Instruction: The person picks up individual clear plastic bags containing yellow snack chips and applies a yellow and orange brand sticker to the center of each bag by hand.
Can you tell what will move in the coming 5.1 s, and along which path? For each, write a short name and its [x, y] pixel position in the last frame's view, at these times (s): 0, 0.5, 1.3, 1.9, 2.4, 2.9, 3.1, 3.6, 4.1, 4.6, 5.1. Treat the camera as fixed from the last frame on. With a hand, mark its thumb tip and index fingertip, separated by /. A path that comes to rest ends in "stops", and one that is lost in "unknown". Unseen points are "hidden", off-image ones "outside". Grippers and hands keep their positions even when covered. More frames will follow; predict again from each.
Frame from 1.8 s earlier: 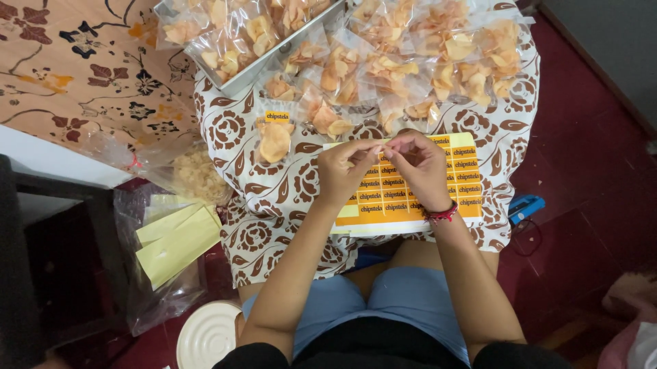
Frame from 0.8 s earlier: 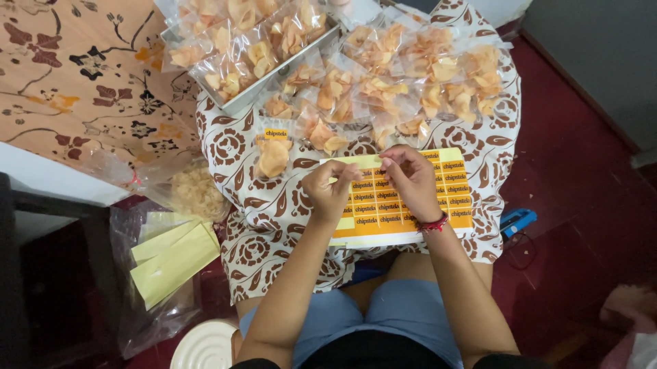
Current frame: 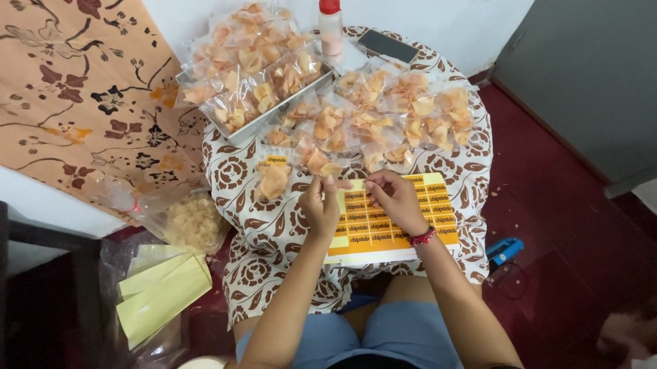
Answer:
clear bag of yellow chips: [455, 106] [455, 106] [471, 108] [366, 171] [369, 177] [369, 180] [369, 181] [369, 181] [371, 180] [371, 182] [375, 192]
left hand: [328, 177]/[341, 188] [317, 178]/[314, 184] [271, 182]/[275, 174] [377, 178]/[382, 176] [378, 187]/[376, 186] [376, 191]/[373, 193] [378, 192]/[373, 193] [377, 193]/[372, 195] [379, 192]/[371, 196] [377, 193]/[370, 190] [372, 197]/[372, 184]
right hand: [369, 186]/[365, 183] [472, 130]/[478, 125] [475, 135]/[482, 124] [406, 201]/[403, 198] [416, 184]/[407, 175] [415, 184]/[407, 178] [416, 185]/[406, 179] [416, 184]/[405, 176] [416, 182]/[410, 181] [427, 172]/[421, 172] [433, 168]/[429, 166]

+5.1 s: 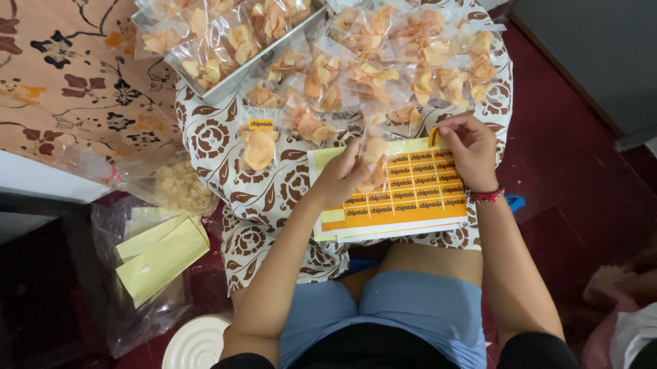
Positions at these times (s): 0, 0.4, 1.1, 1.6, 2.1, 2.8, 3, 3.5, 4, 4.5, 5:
clear bag of yellow chips: [374, 159] [373, 159] [369, 167] [368, 170] [368, 170] [369, 168] [368, 166] [359, 158] [355, 163] stops
yellow-orange chipstela sticker: [433, 136] [400, 149] [386, 165] [386, 166] [385, 165] [382, 162] [382, 162] [360, 141] [358, 144] stops
left hand: [370, 164]/[370, 149] [380, 174]/[378, 152] [380, 180]/[377, 152] [380, 181]/[377, 158] [379, 181]/[379, 161] [380, 178]/[377, 156] [379, 178]/[377, 157] [355, 151]/[358, 139] [351, 145]/[352, 147] [344, 139]/[349, 150] [342, 138]/[349, 150]
right hand: [442, 129]/[438, 126] [407, 137]/[402, 134] [381, 150]/[375, 149] [380, 152]/[373, 150] [381, 151]/[374, 149] [378, 147]/[376, 124] [375, 150]/[381, 135] [360, 146]/[369, 137] [360, 151]/[363, 143] [370, 144]/[365, 139] [370, 156]/[363, 143]

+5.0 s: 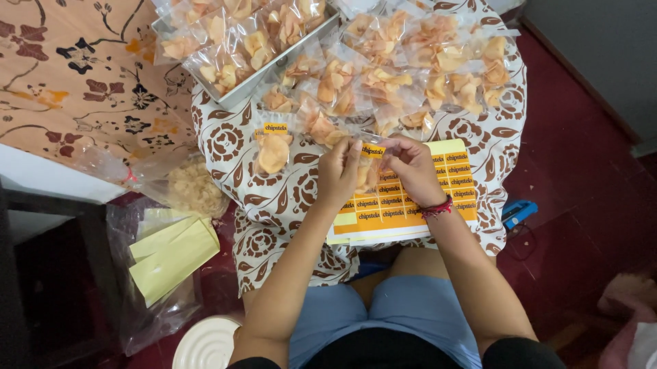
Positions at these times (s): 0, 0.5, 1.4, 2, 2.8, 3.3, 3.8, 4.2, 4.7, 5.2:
left hand: [358, 142]/[363, 154] [357, 142]/[363, 153] [361, 148]/[363, 156] [363, 142]/[363, 155] [370, 146]/[363, 158] [365, 142]/[364, 154] [366, 144]/[363, 157] [367, 147]/[365, 161] [377, 153]/[366, 167] [373, 149]/[363, 163]

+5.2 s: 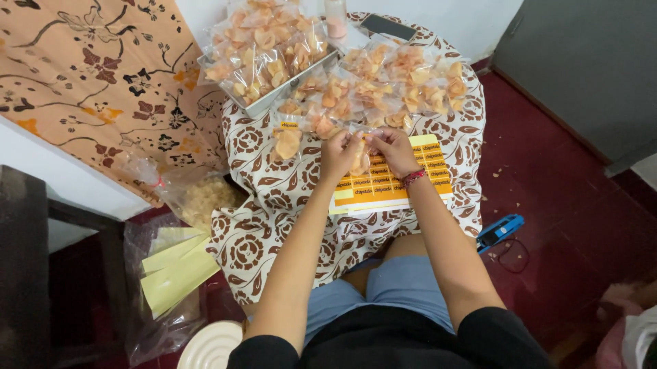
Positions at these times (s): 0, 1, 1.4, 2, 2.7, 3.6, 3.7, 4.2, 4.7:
white and brown floral tablecloth: [306, 176] [306, 176] [306, 176] [306, 176] [344, 231] [343, 227] stops
left hand: [361, 133]/[354, 147] [343, 124]/[351, 145] [356, 130]/[354, 144] [350, 127]/[354, 140] [351, 132]/[354, 146] stops
right hand: [367, 139]/[366, 137] [374, 129]/[368, 132] [367, 137]/[364, 134] [377, 132]/[370, 127] [447, 257]/[447, 237] [482, 251]/[476, 248] [464, 220]/[460, 218] [359, 138]/[365, 142] [365, 135]/[366, 138]

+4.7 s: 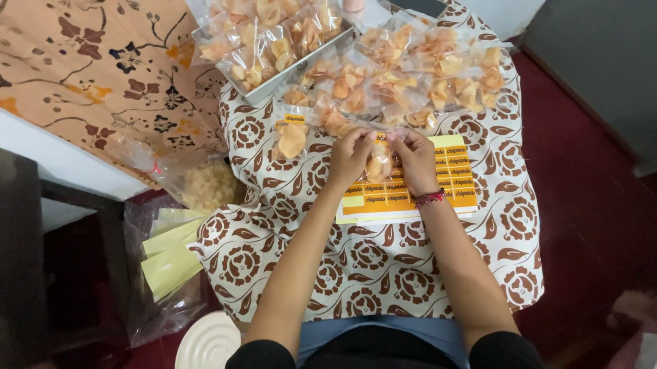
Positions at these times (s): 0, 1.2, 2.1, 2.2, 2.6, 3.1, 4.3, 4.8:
clear bag of yellow chips: [379, 158] [381, 145] [294, 135] stops
yellow-orange chipstela sticker: [381, 137] [383, 137] [287, 124] stops
left hand: [373, 134]/[377, 139] [388, 148]/[373, 123] [299, 129]/[267, 113] [298, 128]/[266, 113] [353, 137]/[357, 141] [382, 127]/[365, 135] [353, 119]/[339, 104] [333, 132]/[335, 118]
right hand: [388, 136]/[388, 139] [408, 129]/[399, 118] [412, 131]/[401, 124] [412, 132]/[400, 124] [440, 126]/[424, 128] [488, 129]/[473, 133] [405, 153]/[403, 148] [404, 154]/[397, 153]

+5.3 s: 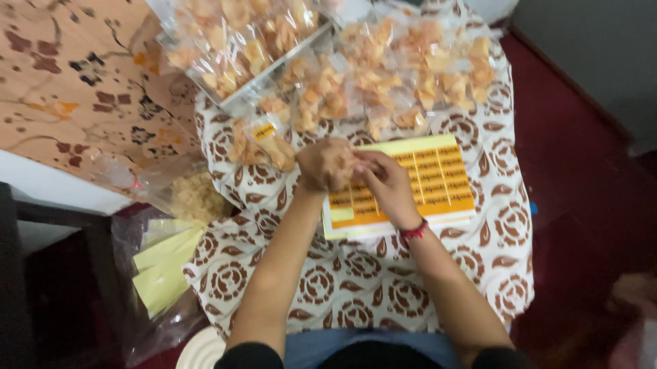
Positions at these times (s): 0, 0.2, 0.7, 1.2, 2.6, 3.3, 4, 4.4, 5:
clear bag of yellow chips: [342, 162] [356, 155] [365, 140] [361, 129] [348, 126] stops
left hand: [339, 158]/[342, 159] [342, 172]/[338, 134] [348, 137]/[340, 139] [365, 144]/[355, 125] [362, 138]/[334, 109] stops
right hand: [359, 170]/[356, 155] [366, 174]/[367, 152] [376, 172]/[377, 158] [365, 175]/[362, 158] [373, 172]/[361, 166] [370, 176]/[366, 173] [377, 225]/[412, 225] [370, 195]/[370, 193] [369, 174]/[359, 166]

